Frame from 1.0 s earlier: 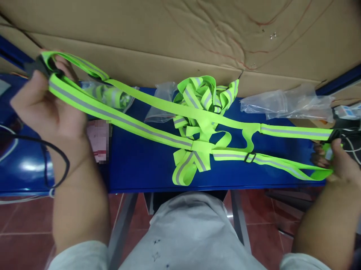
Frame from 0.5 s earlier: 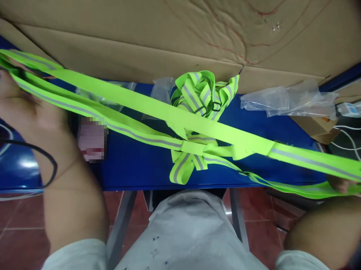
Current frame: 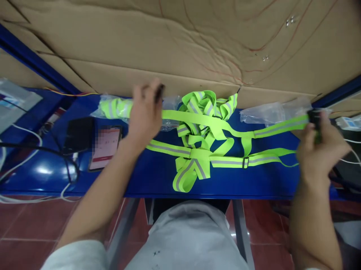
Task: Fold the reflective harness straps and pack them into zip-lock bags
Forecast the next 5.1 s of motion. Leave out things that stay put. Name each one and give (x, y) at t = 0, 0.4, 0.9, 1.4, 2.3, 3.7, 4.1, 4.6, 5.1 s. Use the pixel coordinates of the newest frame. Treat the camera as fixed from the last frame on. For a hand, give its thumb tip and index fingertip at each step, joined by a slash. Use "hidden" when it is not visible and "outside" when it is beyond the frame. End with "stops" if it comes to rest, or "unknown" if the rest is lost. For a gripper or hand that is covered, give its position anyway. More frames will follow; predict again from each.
neon green reflective harness: (217, 135) (209, 135) (208, 136) (211, 136) (212, 137) (215, 139) (221, 106) (205, 103) (207, 95)
left hand: (157, 102)/(156, 82) (200, 137)/(202, 111) (211, 142)/(202, 116) (208, 139)/(203, 120) (210, 141)/(206, 125) (217, 151)/(217, 113) (231, 107)/(235, 83) (202, 84)/(214, 80) (199, 94)/(218, 79)

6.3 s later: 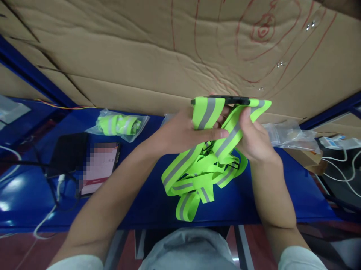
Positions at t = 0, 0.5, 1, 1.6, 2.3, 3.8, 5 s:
neon green reflective harness: (214, 129) (214, 132) (219, 132) (209, 132) (220, 133) (225, 131) (233, 147)
left hand: (232, 135)/(230, 128) (232, 143)/(232, 130) unknown
right hand: (239, 107)/(208, 112) (228, 121)/(227, 120) (244, 108)/(240, 112) (213, 129)/(210, 113) (226, 111)/(228, 128) (223, 120)/(223, 107) (243, 111)/(233, 108)

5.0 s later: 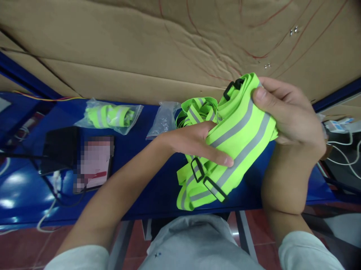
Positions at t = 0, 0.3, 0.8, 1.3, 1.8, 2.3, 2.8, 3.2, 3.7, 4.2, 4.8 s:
neon green reflective harness: (237, 135) (245, 137) (239, 132) (227, 134) (215, 129) (236, 112) (236, 115) (218, 123) (215, 120) (213, 121) (220, 121)
left hand: (236, 169)/(241, 155) (249, 173)/(264, 168) (243, 159)/(241, 163) (232, 148)/(228, 145) (230, 142)/(230, 136) (236, 153)/(243, 142) (225, 153)/(224, 148) (222, 144)/(221, 137) (216, 142)/(223, 135) (218, 149)/(224, 143) (221, 150)/(222, 146)
right hand: (249, 90)/(236, 87) (253, 93)/(244, 86) (239, 96)/(227, 97) (222, 98)/(216, 101) (212, 121)/(209, 104) (232, 96)/(235, 86) (243, 94)/(229, 103) (218, 100)/(211, 103) (206, 129)/(200, 110) (199, 130)/(197, 112) (209, 105)/(208, 114)

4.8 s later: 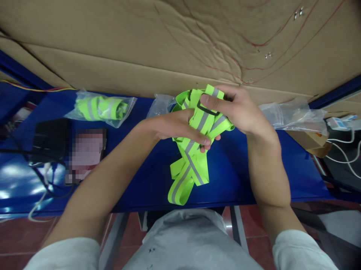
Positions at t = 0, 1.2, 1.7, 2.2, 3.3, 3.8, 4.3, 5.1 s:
neon green reflective harness: (212, 114) (210, 104) (215, 87) (237, 58) (190, 54) (185, 53) (208, 77) (221, 89)
left hand: (212, 145)/(214, 141) (219, 132)/(216, 124) (218, 115)/(204, 112) (221, 105)/(235, 67) (217, 77)/(201, 53) (198, 63)/(200, 59) (214, 77)/(224, 59) (236, 114)/(231, 79)
right hand: (198, 95)/(200, 107) (203, 107)/(200, 94) (200, 99)/(202, 90) (221, 65)/(232, 56) unknown

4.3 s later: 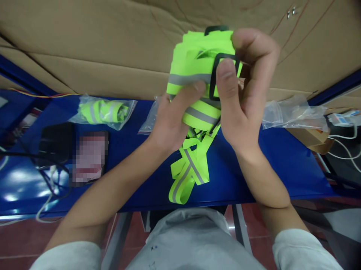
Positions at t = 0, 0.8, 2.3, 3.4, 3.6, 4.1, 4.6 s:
neon green reflective harness: (202, 77) (216, 89) (203, 67) (197, 145) (196, 145) (207, 157) (202, 155)
clear zip-lock bag: hidden hidden hidden (223, 118) (226, 122) (215, 122) (217, 117)
left hand: (207, 77)/(217, 60) (231, 112)/(225, 78) (214, 81)/(222, 75) (200, 150)/(202, 148) (200, 149)/(202, 148) (207, 169)/(213, 153) (210, 165)/(205, 141)
right hand: (220, 69)/(226, 41) (234, 42)/(232, 85) (283, 29)/(233, 45) (223, 138)/(222, 133) (228, 129)/(240, 118) (221, 146)/(217, 140) (213, 154)/(206, 150)

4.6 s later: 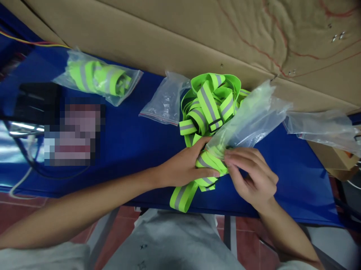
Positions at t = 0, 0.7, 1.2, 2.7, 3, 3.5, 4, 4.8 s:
neon green reflective harness: (213, 160) (212, 153) (211, 144) (214, 154) (214, 153) (217, 168) (218, 167) (216, 155)
clear zip-lock bag: (251, 120) (268, 125) (272, 120) (188, 87) (188, 87) (188, 87) (178, 87) (238, 112)
left hand: (223, 177)/(219, 143) (221, 168)/(215, 142) (216, 158)/(212, 132) (216, 169)/(220, 145) (215, 167)/(216, 143) (215, 181)/(228, 157) (213, 179)/(227, 155) (215, 169)/(221, 143)
right hand: (228, 163)/(225, 159) (221, 171)/(215, 164) (239, 162)/(257, 150) unknown

